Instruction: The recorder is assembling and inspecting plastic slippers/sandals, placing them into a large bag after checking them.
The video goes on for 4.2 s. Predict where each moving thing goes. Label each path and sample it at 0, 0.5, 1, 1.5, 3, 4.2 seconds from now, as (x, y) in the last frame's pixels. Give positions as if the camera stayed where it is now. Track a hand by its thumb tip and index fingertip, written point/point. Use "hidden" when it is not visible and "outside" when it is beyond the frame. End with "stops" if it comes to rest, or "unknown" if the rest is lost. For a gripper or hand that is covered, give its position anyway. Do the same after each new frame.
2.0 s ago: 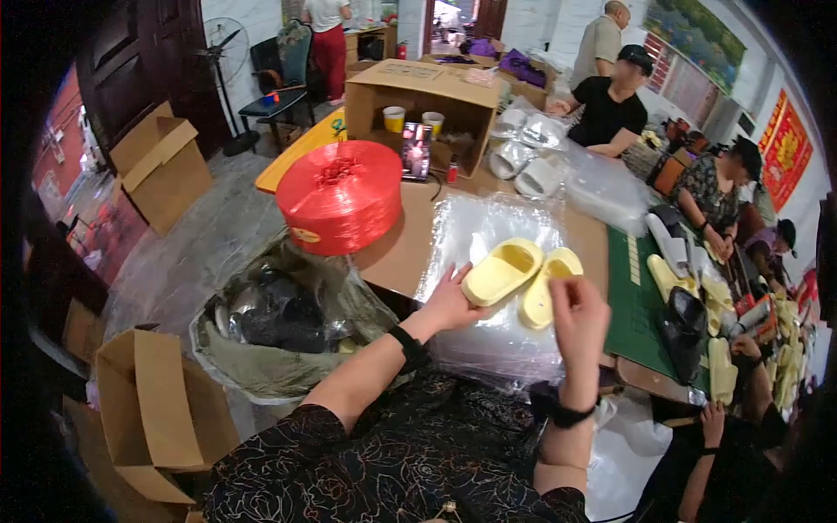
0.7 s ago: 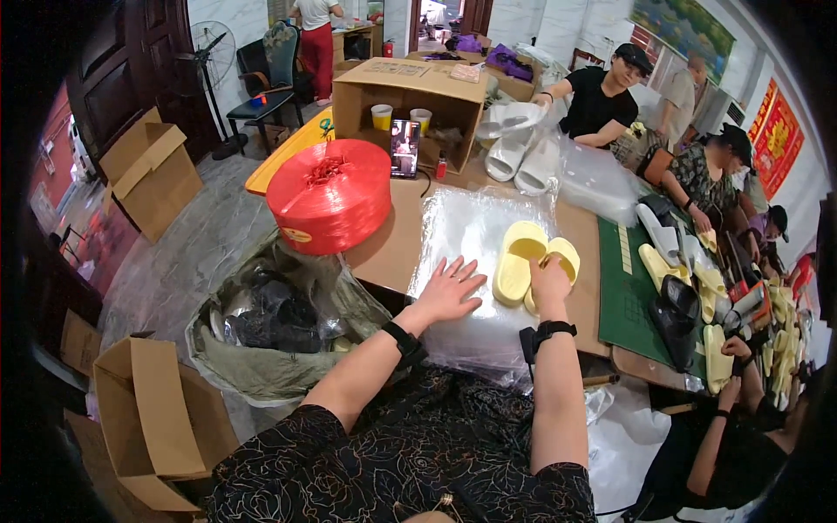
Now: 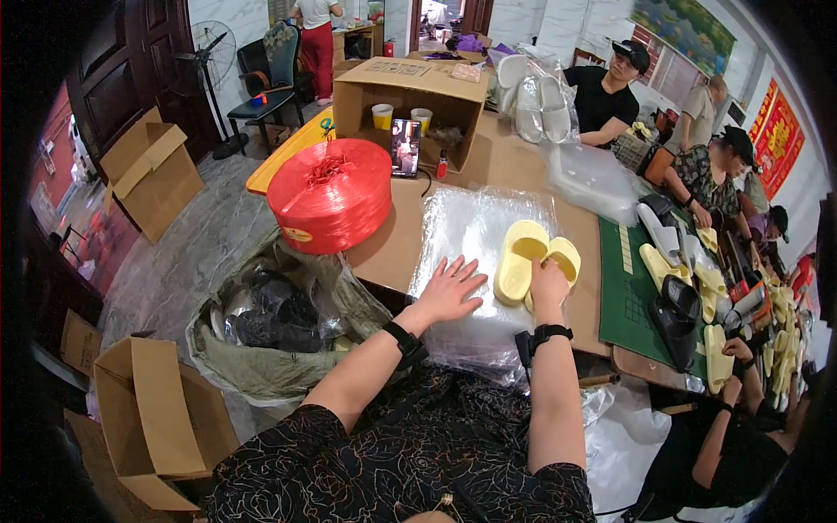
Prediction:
yellow slipper: (521, 260) (521, 260) (527, 264) (585, 301) (579, 335) (528, 350)
yellow slipper: (560, 267) (560, 266) (566, 270) (615, 287) (615, 321) (570, 319)
right hand: (535, 258)/(546, 268) (537, 258)/(545, 268) (544, 264)/(550, 275) (600, 309)/(595, 312) (597, 341)/(596, 339) (548, 351)/(555, 353)

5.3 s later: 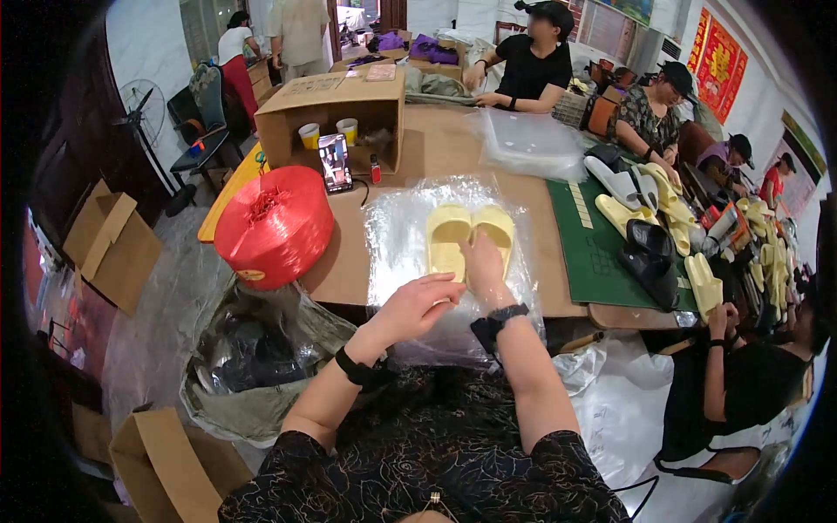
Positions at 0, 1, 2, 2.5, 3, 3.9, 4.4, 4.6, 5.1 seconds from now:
yellow slipper: (447, 242) (448, 254) (448, 254) (450, 248) (452, 250) (230, 340) (267, 306) (259, 313) hidden
yellow slipper: (493, 239) (490, 256) (490, 256) (491, 250) (509, 253) (263, 340) hidden hidden hidden
clear plastic bag: (451, 255) (458, 260) (458, 249) (461, 244) (475, 250) (246, 341) (271, 305) (263, 314) hidden
left hand: (450, 309)/(458, 297) (409, 320)/(410, 317) (416, 278)/(403, 270) (447, 269)/(439, 272) (428, 290)/(440, 278) (247, 351)/(251, 345) (266, 318)/(270, 316) (275, 309)/(287, 308) (298, 318)/(283, 311)
right hand: (465, 242)/(474, 239) (547, 318)/(544, 312) (491, 298)/(494, 284) (491, 301)/(495, 285) (500, 297)/(512, 276) (483, 318)/(486, 309) (463, 316)/(469, 297) stops

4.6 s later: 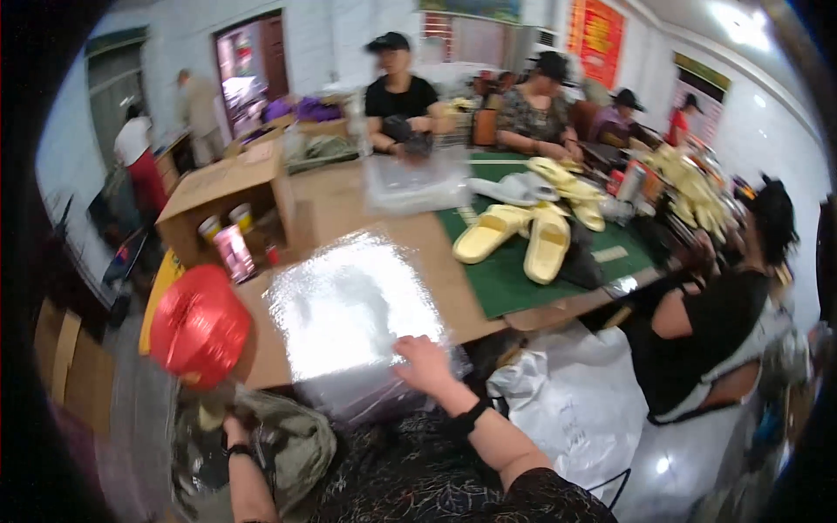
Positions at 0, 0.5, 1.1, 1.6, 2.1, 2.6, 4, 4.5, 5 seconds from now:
yellow slipper: (489, 233) (489, 233) (489, 233) (489, 233) (382, 265) (366, 299) (401, 269) (467, 315) (458, 344)
yellow slipper: (547, 242) (547, 242) (547, 242) (513, 202) (441, 199) (405, 249) (431, 251) (490, 287) (474, 298)
left hand: (225, 404)/(236, 400) (239, 409)/(225, 406) (366, 359)/(365, 337) (368, 361)/(365, 338) (374, 359)/(369, 336) (376, 359)/(371, 334) (366, 362)/(371, 334) (373, 353)/(367, 328) (372, 365)/(362, 346)
right hand: (394, 368)/(395, 348) (389, 364)/(391, 344) (519, 254)/(516, 259) (523, 224)/(524, 226) (471, 231)/(465, 232) (434, 277)/(435, 269) (421, 260)/(433, 265) (484, 308)/(493, 315) (478, 332)/(484, 333)

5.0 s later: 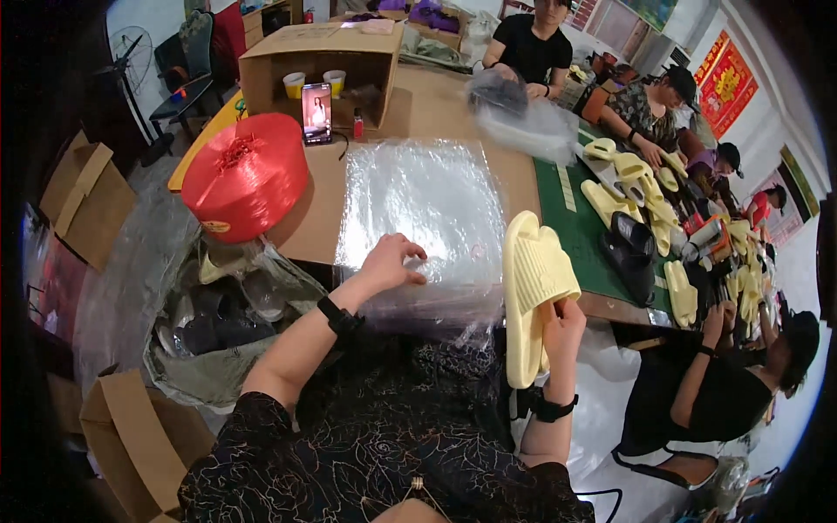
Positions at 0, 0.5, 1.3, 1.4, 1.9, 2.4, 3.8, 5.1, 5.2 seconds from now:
yellow slipper: (527, 298) (503, 309) (456, 312) (445, 321) (423, 210) (416, 210) (416, 210) (441, 208) (443, 215)
yellow slipper: (556, 261) (534, 266) (502, 273) (487, 273) (474, 214) (466, 218) (466, 218) (500, 234) (504, 242)
clear plastic bag: (421, 216) (419, 215) (419, 214) (422, 217) (426, 216) (429, 224) (436, 209) (473, 221) (477, 226)
left hand: (422, 280)/(420, 257) (423, 261)/(419, 256) (445, 266)/(449, 261) (449, 271)/(453, 266) (446, 278)/(450, 273) (369, 270)/(384, 246) (374, 243)/(359, 257) (408, 270)/(416, 241) (411, 277)/(418, 246)
right hand: (544, 295)/(547, 298) (525, 306)/(530, 302) (476, 303)/(491, 310) (467, 297)/(481, 303) (442, 226)/(452, 230) (467, 296)/(469, 285) (464, 264)/(473, 246) (480, 271)/(492, 247) (487, 278)/(488, 251)

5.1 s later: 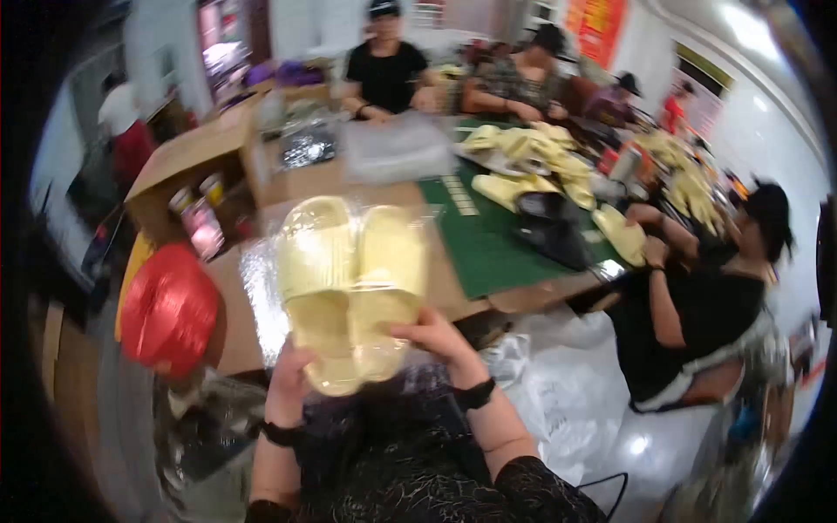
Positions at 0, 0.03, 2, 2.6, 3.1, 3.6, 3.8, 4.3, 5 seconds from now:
yellow slipper: (318, 290) (321, 297) (198, 424) (199, 432) stops
yellow slipper: (388, 285) (393, 291) (217, 414) hidden hidden hidden hidden hidden hidden
clear plastic bag: (353, 288) (356, 291) (205, 420) (203, 428) stops
black slipper: (553, 241) (553, 241) (553, 241) (553, 241) (453, 252) (459, 209) (427, 198) (396, 253) (456, 249)
black slipper: (543, 207) (543, 207) (543, 207) (543, 207) (485, 199) (439, 180) (379, 193) (330, 233) (392, 237)
left hand: (317, 357)/(316, 326) (321, 362)/(319, 331) (227, 444)/(224, 458) (324, 349)/(315, 319) (331, 345)/(320, 316) stops
right hand: (382, 329)/(390, 297) (390, 334)/(386, 305) (419, 305)/(423, 298) (479, 232)/(508, 226) (428, 296)/(428, 280) (457, 249)/(456, 231) (451, 250)/(445, 229) (436, 274)/(429, 256) (423, 285)/(422, 265)

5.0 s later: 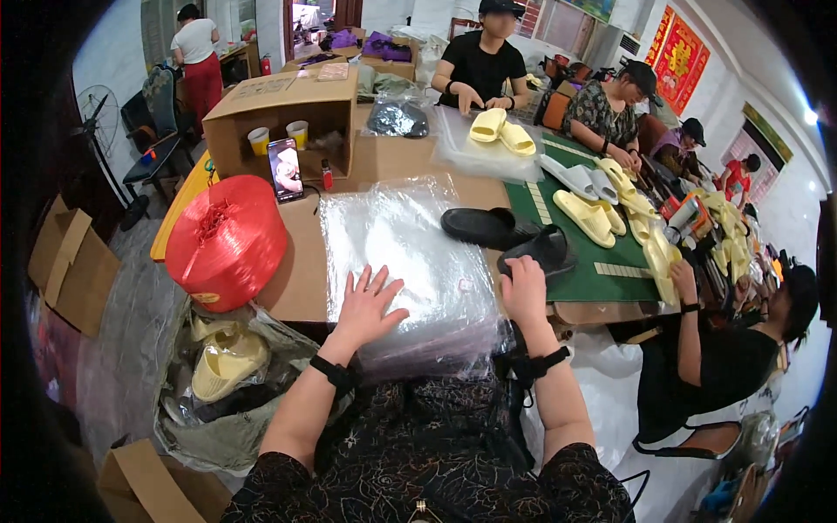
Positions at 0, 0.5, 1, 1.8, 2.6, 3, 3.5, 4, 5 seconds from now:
black slipper: (541, 254) (549, 262) (549, 262) (461, 237) (510, 234) (572, 273) (478, 302) (464, 325) (450, 242)
black slipper: (488, 226) (485, 227) (504, 228) (429, 269) (480, 262) (546, 304) (454, 356) (438, 379) (399, 244)
right hand: (504, 278)/(510, 259) (496, 225)/(539, 230) (522, 229)/(550, 219) (459, 246)/(471, 230) (500, 256)/(512, 262) (566, 302)/(572, 296) (488, 352)/(499, 341) (470, 369)/(483, 361) (413, 247)/(436, 236)

